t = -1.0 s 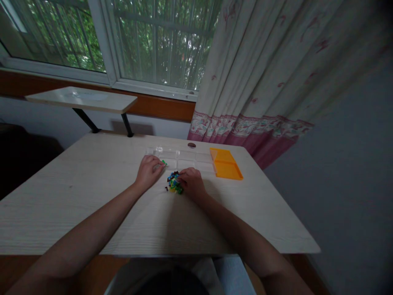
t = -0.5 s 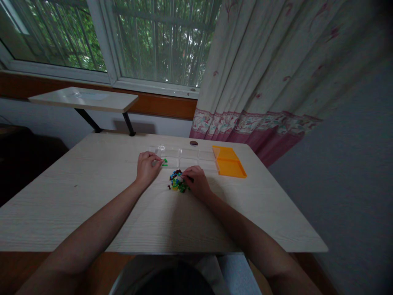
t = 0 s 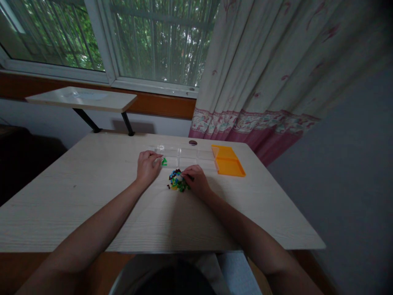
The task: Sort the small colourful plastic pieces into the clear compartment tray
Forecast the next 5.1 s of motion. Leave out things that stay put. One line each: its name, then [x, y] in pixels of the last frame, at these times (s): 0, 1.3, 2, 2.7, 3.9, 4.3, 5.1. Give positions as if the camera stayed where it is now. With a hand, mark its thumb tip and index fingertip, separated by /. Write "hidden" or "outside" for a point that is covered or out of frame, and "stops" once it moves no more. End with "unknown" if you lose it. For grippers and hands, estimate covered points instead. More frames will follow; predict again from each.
left hand: [161, 159]/[163, 157] [167, 165]/[165, 164] [165, 164]/[164, 164] [166, 165]/[165, 164] [160, 160]/[160, 160] [160, 160]/[161, 158] [179, 178]/[181, 173]
right hand: [183, 174]/[181, 175] [186, 175]/[184, 175] [184, 186]/[182, 184] [184, 183]/[183, 184] [184, 179]/[184, 179] [185, 176]/[185, 177] [181, 175]/[181, 175]

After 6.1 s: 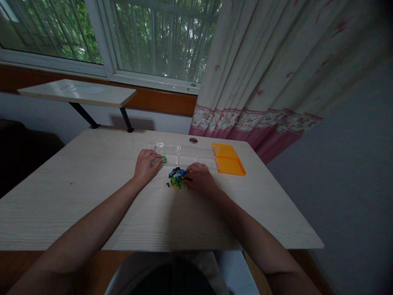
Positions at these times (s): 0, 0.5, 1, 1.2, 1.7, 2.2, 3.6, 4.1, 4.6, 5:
small green plastic piece: hidden hidden hidden hidden hidden [181, 170] [160, 161] [160, 160] [160, 159] hidden
left hand: [163, 160]/[163, 159] [162, 159]/[161, 158] [164, 160]/[167, 157] [178, 174]/[182, 167] [179, 175]/[181, 170] [178, 173]/[181, 169] [166, 161]/[166, 160] [165, 160]/[164, 159] [163, 160]/[163, 158] [162, 158]/[165, 154]
right hand: [184, 182]/[184, 179] [186, 179]/[184, 178] [185, 171]/[186, 172] [184, 170]/[184, 171] [182, 172]/[181, 174] [182, 170]/[181, 174] [183, 180]/[180, 177] [185, 181]/[182, 178] [183, 183]/[182, 179] [184, 179]/[181, 177]

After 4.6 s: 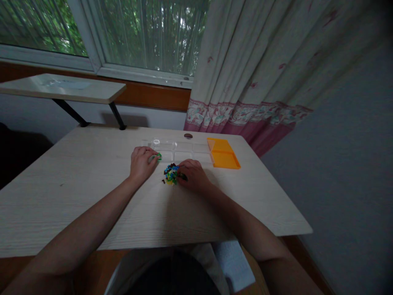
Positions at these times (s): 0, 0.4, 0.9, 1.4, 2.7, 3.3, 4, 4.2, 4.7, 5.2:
small green plastic piece: hidden hidden hidden [173, 169] [152, 160] [157, 158] hidden hidden hidden hidden
left hand: [158, 157]/[158, 155] [157, 155]/[159, 151] [174, 173]/[179, 167] [173, 172]/[173, 168] [161, 158]/[159, 159] [157, 157]/[157, 154] [175, 174]/[179, 167] [174, 172]/[177, 168] [170, 167]/[172, 164] [157, 156]/[159, 160]
right hand: [179, 179]/[178, 175] [180, 176]/[177, 173] [177, 170]/[176, 170] [177, 170]/[176, 171] [178, 178]/[176, 177] [179, 176]/[177, 175] [177, 172]/[176, 170] [177, 171]/[175, 171] [179, 170]/[177, 170] [181, 181]/[180, 179]

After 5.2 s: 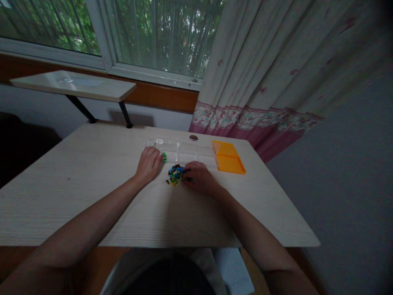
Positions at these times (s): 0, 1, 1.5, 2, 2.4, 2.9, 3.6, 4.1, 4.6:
left hand: [162, 155]/[163, 160] [161, 155]/[162, 153] [172, 167]/[177, 163] [177, 175]/[179, 171] [176, 171]/[175, 169] [172, 164]/[171, 164] stops
right hand: [184, 182]/[183, 180] [181, 176]/[180, 176] [183, 172]/[182, 171] [181, 173]/[180, 174] [182, 172]/[180, 172] [178, 184]/[174, 179] [182, 177]/[178, 174] stops

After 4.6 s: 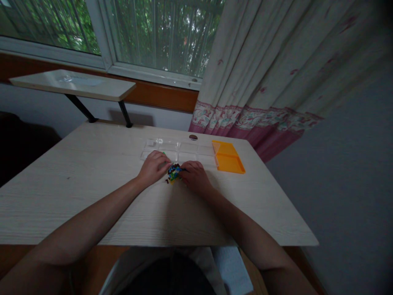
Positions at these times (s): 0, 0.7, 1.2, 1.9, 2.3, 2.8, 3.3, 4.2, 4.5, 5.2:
left hand: [172, 164]/[170, 164] [171, 164]/[170, 163] [166, 158]/[165, 158] [159, 154]/[160, 154] [166, 158]/[170, 155] [178, 171]/[180, 167] [172, 166]/[174, 163] [160, 153]/[163, 151] [160, 153]/[163, 150] [164, 156]/[167, 155]
right hand: [181, 176]/[178, 175] [178, 177]/[177, 174] [181, 177]/[179, 175] [181, 174]/[181, 173] [183, 168]/[183, 169] [182, 168]/[181, 171] [182, 168]/[178, 169] [184, 167]/[179, 168] [183, 168]/[180, 168] [177, 178]/[176, 175]

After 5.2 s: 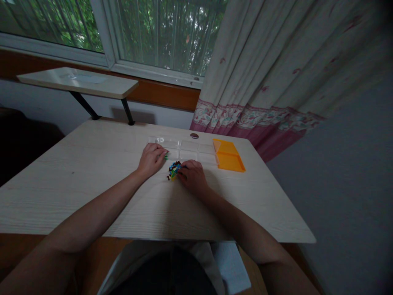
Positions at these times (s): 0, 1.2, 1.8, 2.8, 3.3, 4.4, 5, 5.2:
left hand: [166, 153]/[168, 153] [179, 168]/[180, 164] [166, 154]/[167, 154] [164, 153]/[165, 152] [179, 165]/[181, 162] [176, 163]/[175, 162] [163, 152]/[163, 153] [164, 152]/[163, 153]
right hand: [178, 175]/[177, 173] [182, 164]/[180, 168] [185, 167]/[183, 167] [183, 170]/[182, 170] [184, 164]/[185, 166] [187, 163]/[184, 166] [182, 170]/[181, 169] [183, 170]/[181, 169]

